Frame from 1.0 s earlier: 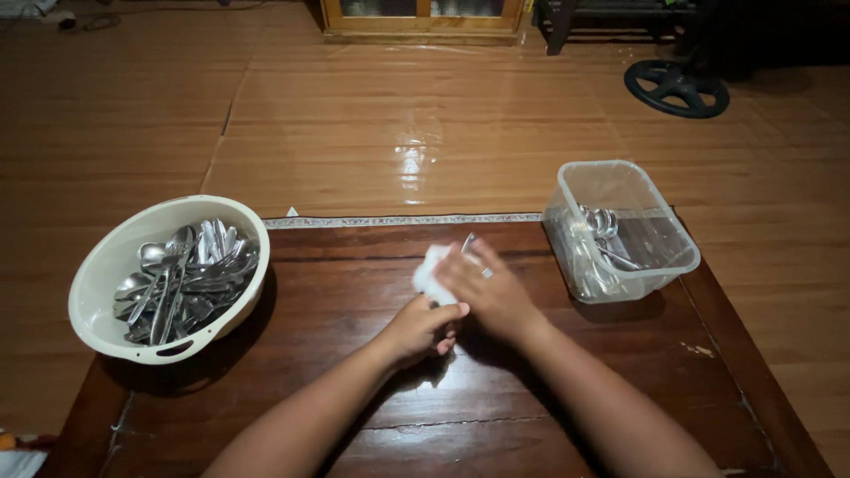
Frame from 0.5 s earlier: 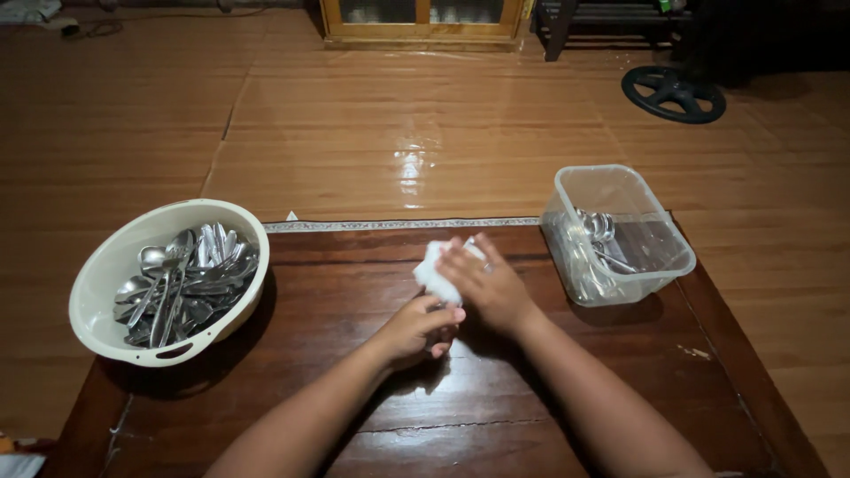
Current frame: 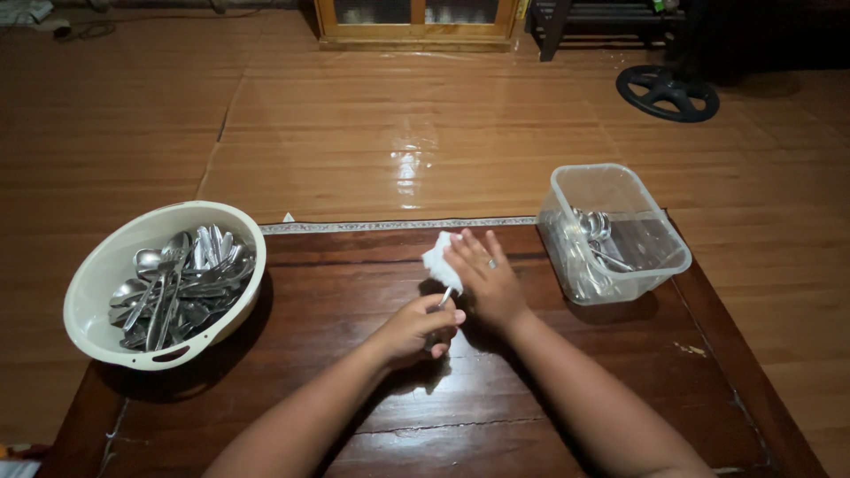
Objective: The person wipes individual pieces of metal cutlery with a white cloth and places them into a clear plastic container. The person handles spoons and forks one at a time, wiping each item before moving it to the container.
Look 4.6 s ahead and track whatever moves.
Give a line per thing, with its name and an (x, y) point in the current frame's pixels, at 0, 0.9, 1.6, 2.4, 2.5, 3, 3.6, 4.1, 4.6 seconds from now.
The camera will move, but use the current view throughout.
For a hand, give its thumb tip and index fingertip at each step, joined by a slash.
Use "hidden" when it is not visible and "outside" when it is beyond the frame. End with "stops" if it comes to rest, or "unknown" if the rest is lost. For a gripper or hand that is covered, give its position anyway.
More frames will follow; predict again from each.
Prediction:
white cloth: (441, 263) (453, 262) (443, 275) (445, 301) (460, 290) (465, 292) (480, 276) stops
metal cutlery piece: (446, 296) (451, 293) (443, 303) (435, 312) (444, 298) (444, 301) (457, 287) stops
left hand: (462, 315)/(453, 320) (457, 310)/(452, 317) (459, 316)/(451, 321) (451, 321)/(441, 318) (452, 322)/(434, 323) (451, 327)/(436, 319) (446, 324)/(431, 321) stops
right hand: (458, 274)/(443, 251) (473, 279)/(453, 247) (456, 287)/(440, 268) (450, 300)/(448, 293) (466, 285)/(465, 280) (463, 289)/(464, 285) (484, 272)/(481, 268) stops

